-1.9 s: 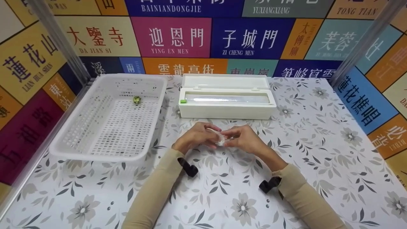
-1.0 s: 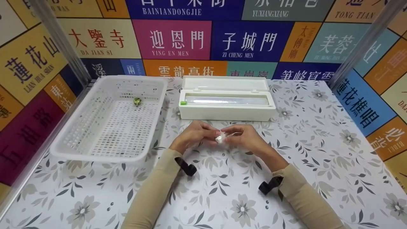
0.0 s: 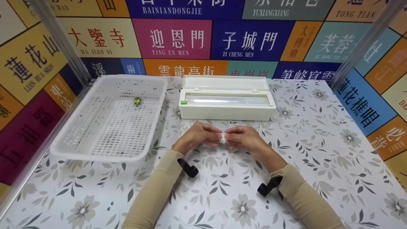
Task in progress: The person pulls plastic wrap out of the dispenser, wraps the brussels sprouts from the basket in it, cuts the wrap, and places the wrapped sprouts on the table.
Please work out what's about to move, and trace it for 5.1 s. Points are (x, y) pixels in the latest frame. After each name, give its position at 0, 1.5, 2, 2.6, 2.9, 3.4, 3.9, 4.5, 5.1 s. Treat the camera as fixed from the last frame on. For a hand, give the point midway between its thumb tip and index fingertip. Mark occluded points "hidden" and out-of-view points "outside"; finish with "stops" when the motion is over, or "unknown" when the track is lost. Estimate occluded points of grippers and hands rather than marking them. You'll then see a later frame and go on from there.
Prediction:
plastic-wrapped brussels sprout: (223, 138) (223, 141) (223, 141) (224, 140) (223, 140) (224, 140) (225, 139) (225, 132) (231, 131)
left hand: (225, 132) (225, 134) (225, 135) (227, 136) (226, 134) (225, 136) (226, 134) (225, 125) (233, 125)
right hand: (228, 132) (228, 136) (228, 135) (228, 135) (229, 133) (229, 133) (231, 131) (232, 129) (238, 127)

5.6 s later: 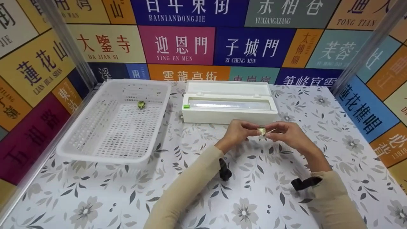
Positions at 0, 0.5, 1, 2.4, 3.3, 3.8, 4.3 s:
plastic-wrapped brussels sprout: (262, 132) (283, 134) (291, 140) stops
left hand: (264, 127) (285, 131) (292, 137) (288, 140) (237, 117) (208, 98) (200, 96)
right hand: (268, 129) (289, 131) (296, 137) (299, 135) (288, 116) (275, 100) (270, 97)

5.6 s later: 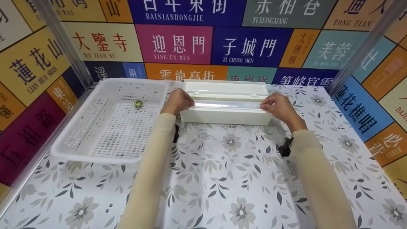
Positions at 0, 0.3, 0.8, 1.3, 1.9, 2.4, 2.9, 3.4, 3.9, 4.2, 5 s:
sheet of clear plastic wrap: (227, 104) (227, 105) (227, 103) (227, 100) (226, 100) (226, 99) (225, 98) (226, 97) (226, 95) (227, 93) (228, 90)
left hand: (197, 101) (198, 103) (197, 98) (197, 90) (198, 93) (197, 91) (196, 90) (195, 85) (195, 81) (194, 77) (194, 70)
right hand: (265, 104) (264, 104) (265, 101) (267, 96) (267, 92) (264, 96) (265, 96) (266, 93) (268, 87) (270, 84) (275, 76)

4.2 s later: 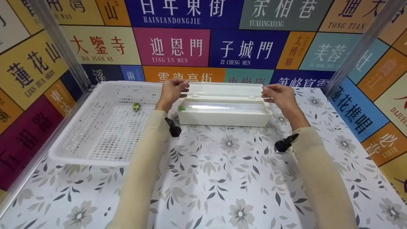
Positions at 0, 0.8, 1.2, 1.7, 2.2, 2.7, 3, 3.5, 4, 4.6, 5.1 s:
sheet of clear plastic wrap: (225, 95) (225, 92) (226, 89) (227, 83) (228, 76) (229, 75) (231, 79) (232, 89) (232, 99) (231, 113) (228, 129)
left hand: (192, 80) (192, 73) (191, 69) (190, 58) (188, 46) (188, 45) (188, 54) (187, 72) (187, 86) (187, 109) (187, 133)
right hand: (267, 85) (272, 78) (273, 73) (278, 62) (283, 49) (288, 48) (288, 59) (293, 73) (293, 87) (290, 107) (285, 131)

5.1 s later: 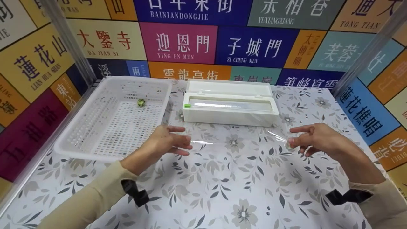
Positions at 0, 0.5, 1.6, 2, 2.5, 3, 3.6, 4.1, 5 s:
sheet of clear plastic wrap: (234, 128) (232, 135) (229, 136) stops
left hand: (192, 131) (193, 150) (193, 157) (193, 157) (191, 158) (190, 155) (178, 123) (164, 99) (138, 81)
right hand: (292, 132) (284, 154) (274, 158) stops

